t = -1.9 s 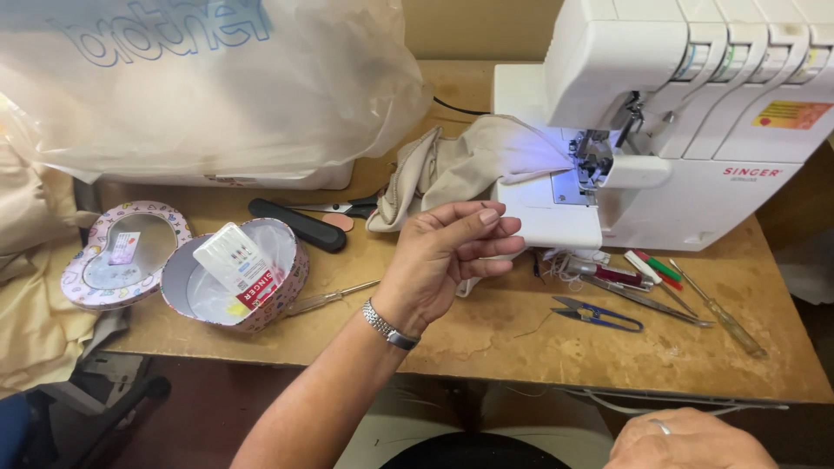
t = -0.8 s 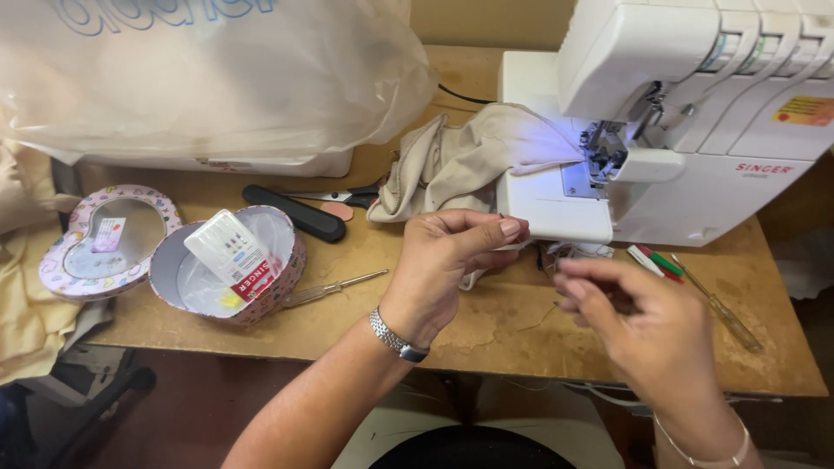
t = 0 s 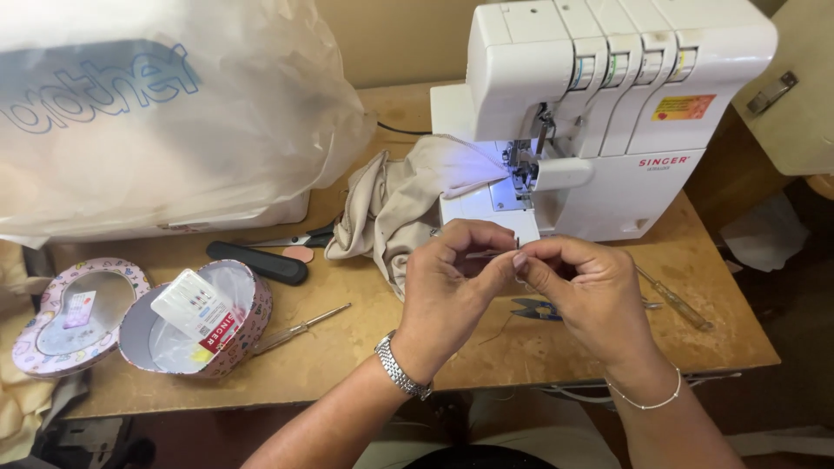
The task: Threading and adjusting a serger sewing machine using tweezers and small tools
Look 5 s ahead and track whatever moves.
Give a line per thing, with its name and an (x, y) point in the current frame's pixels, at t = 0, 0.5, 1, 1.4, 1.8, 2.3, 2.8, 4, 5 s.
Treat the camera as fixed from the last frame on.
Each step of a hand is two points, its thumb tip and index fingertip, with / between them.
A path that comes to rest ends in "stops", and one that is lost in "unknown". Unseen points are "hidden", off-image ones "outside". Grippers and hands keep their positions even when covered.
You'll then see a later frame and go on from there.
long metal tweezers: (648, 305) (648, 305) (648, 305) (648, 305) (648, 305) (622, 297) (598, 290) (649, 242) (584, 246)
small sewing machine needle: (517, 245) (529, 201) hidden hidden hidden hidden hidden hidden (527, 176)
left hand: (522, 257)/(512, 243) (517, 205)/(515, 202) (516, 170)/(512, 163) (516, 170)/(513, 162) (519, 168)/(513, 161) (514, 167)/(507, 166) (509, 171)/(507, 169) (517, 169)/(512, 172) (520, 167)/(513, 171)
right hand: (511, 256)/(511, 257) (536, 226)/(537, 208) (563, 242)/(565, 225) (557, 246)/(556, 230) (555, 246)/(554, 232) (582, 240)/(580, 230) (626, 303)/(625, 291) (604, 227)/(634, 219) (553, 214)/(555, 205)

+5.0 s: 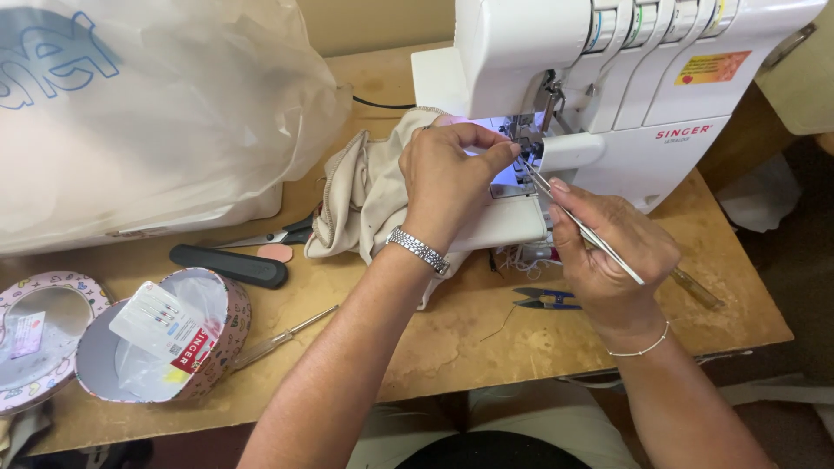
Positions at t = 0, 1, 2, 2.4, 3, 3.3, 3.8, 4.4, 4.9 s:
long metal tweezers: (582, 225) (584, 227) (597, 211) (600, 216) (606, 215) (579, 194) (564, 193) (569, 192) (571, 192)
right hand: (557, 201)/(558, 191) (557, 203)/(562, 190) (568, 192)/(570, 177) (574, 189)/(576, 183) (578, 203)/(583, 183) (556, 183)/(567, 173) (547, 179)/(559, 171) (552, 180)/(565, 173) (549, 183)/(570, 177)

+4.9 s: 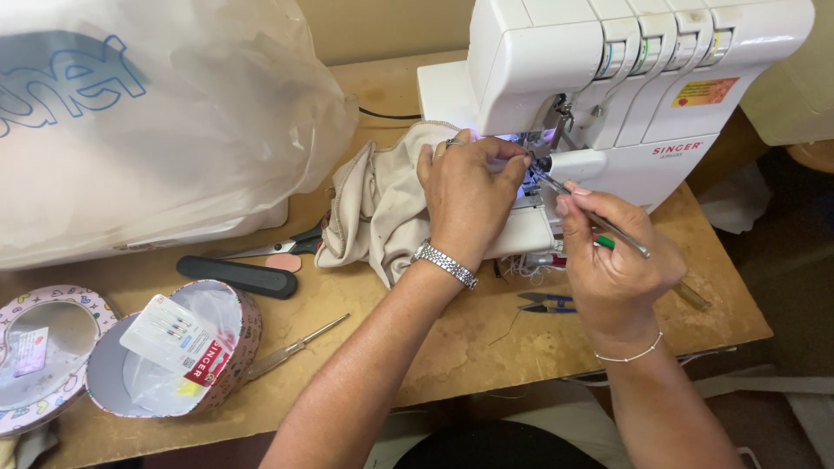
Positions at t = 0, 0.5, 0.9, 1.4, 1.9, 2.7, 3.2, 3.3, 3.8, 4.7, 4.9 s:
long metal tweezers: (590, 212) (592, 211) (581, 222) (576, 223) (573, 231) (561, 206) (561, 206) (562, 206) (562, 206) (558, 208) (558, 213)
left hand: (523, 161)/(526, 155) (517, 167)/(516, 158) (514, 171)/(514, 155) (510, 181)/(508, 152) (510, 178)/(506, 151) (508, 182)/(507, 154) (508, 180)/(508, 152) (508, 180)/(508, 152) (508, 182)/(508, 152) (520, 163)/(516, 150) (518, 159)/(514, 149)
right hand: (563, 199)/(581, 194) (568, 186)/(583, 197) (563, 195)/(576, 208) (563, 196)/(571, 210) (556, 204)/(565, 215) (550, 186)/(556, 195) (550, 187)/(555, 195) (550, 187)/(554, 194) (549, 184)/(552, 192) (555, 185)/(556, 197) (554, 187)/(554, 201)

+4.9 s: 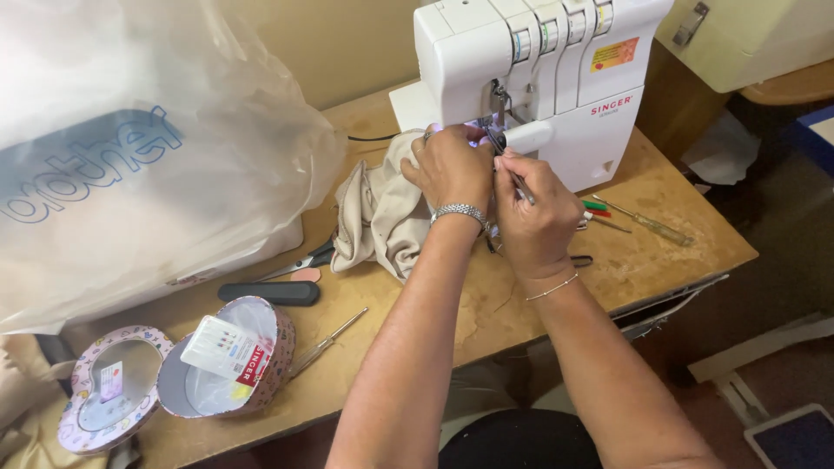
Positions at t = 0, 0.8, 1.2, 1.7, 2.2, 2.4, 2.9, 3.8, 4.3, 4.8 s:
long metal tweezers: (512, 172) (644, 240) (632, 236) (525, 191) (514, 199) (511, 197) (506, 194) (512, 194) stops
left hand: (482, 145)/(478, 138) (481, 140)/(474, 129) (464, 152)/(484, 131) (465, 152)/(487, 133) (465, 151)/(486, 134) (464, 150)/(486, 134) (463, 152)/(484, 133) (462, 154)/(485, 135) (471, 152)/(487, 137) (462, 159)/(484, 135)
right hand: (504, 152)/(506, 162) (625, 231)/(642, 230) (608, 231)/(617, 223) (521, 179)/(509, 177) (516, 183)/(497, 179) (508, 178)/(495, 176) (503, 172)/(492, 174) (509, 174)/(495, 175) (513, 175)/(498, 175) (514, 170)/(501, 170)

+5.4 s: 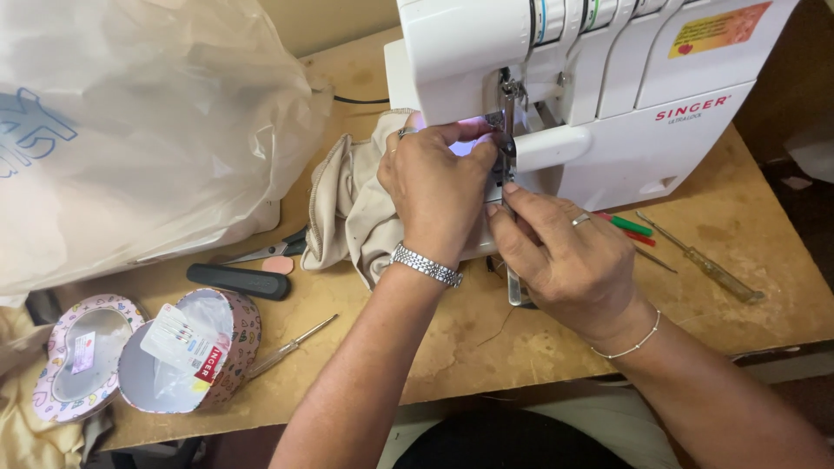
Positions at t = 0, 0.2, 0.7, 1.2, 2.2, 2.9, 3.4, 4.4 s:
long metal tweezers: (509, 232) (515, 246) (447, 325) (445, 316) stops
screwdriver with translucent yellow handle: (701, 258) (701, 258) (701, 258) (701, 258) (598, 216) (564, 193) (561, 187) (531, 189)
right hand: (511, 210)/(495, 207) (513, 236)/(502, 231) (458, 327)/(441, 311) (682, 277)/(664, 275) (632, 219)/(607, 196) (570, 192)/(565, 174) (567, 185)/(565, 166) (541, 188)/(563, 194)

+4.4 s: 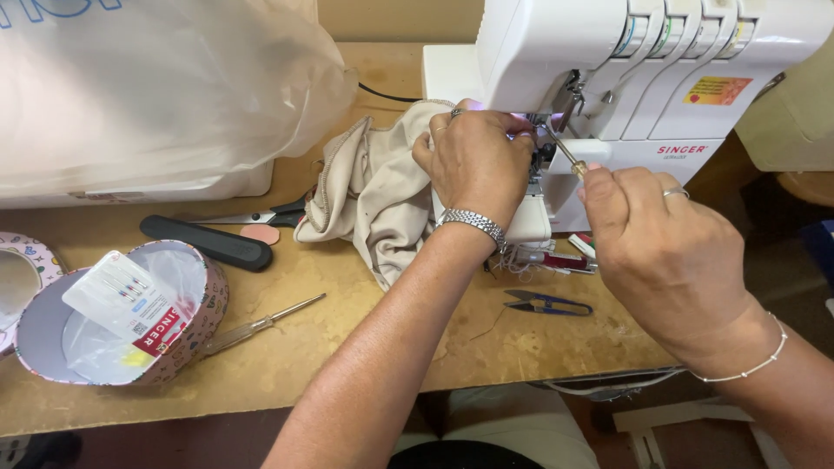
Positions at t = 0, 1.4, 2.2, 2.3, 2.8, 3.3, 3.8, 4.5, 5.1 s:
screwdriver with translucent yellow handle: (586, 176) (573, 174) (565, 167) (565, 170) (578, 164) (584, 154) (583, 163) (574, 155) (567, 153)
left hand: (521, 135)/(532, 130) (520, 136)/(531, 128) (523, 138)/(533, 129) (522, 138)/(533, 128) (512, 142)/(534, 129) (492, 156)/(532, 139) outside outside outside
right hand: (589, 180)/(605, 189) (601, 174)/(605, 197) (565, 182)/(596, 191) (584, 172)/(604, 200) (579, 172)/(621, 203) (602, 147)/(607, 173) (599, 164)/(587, 161) (593, 162)/(582, 157) (589, 174)/(575, 154)

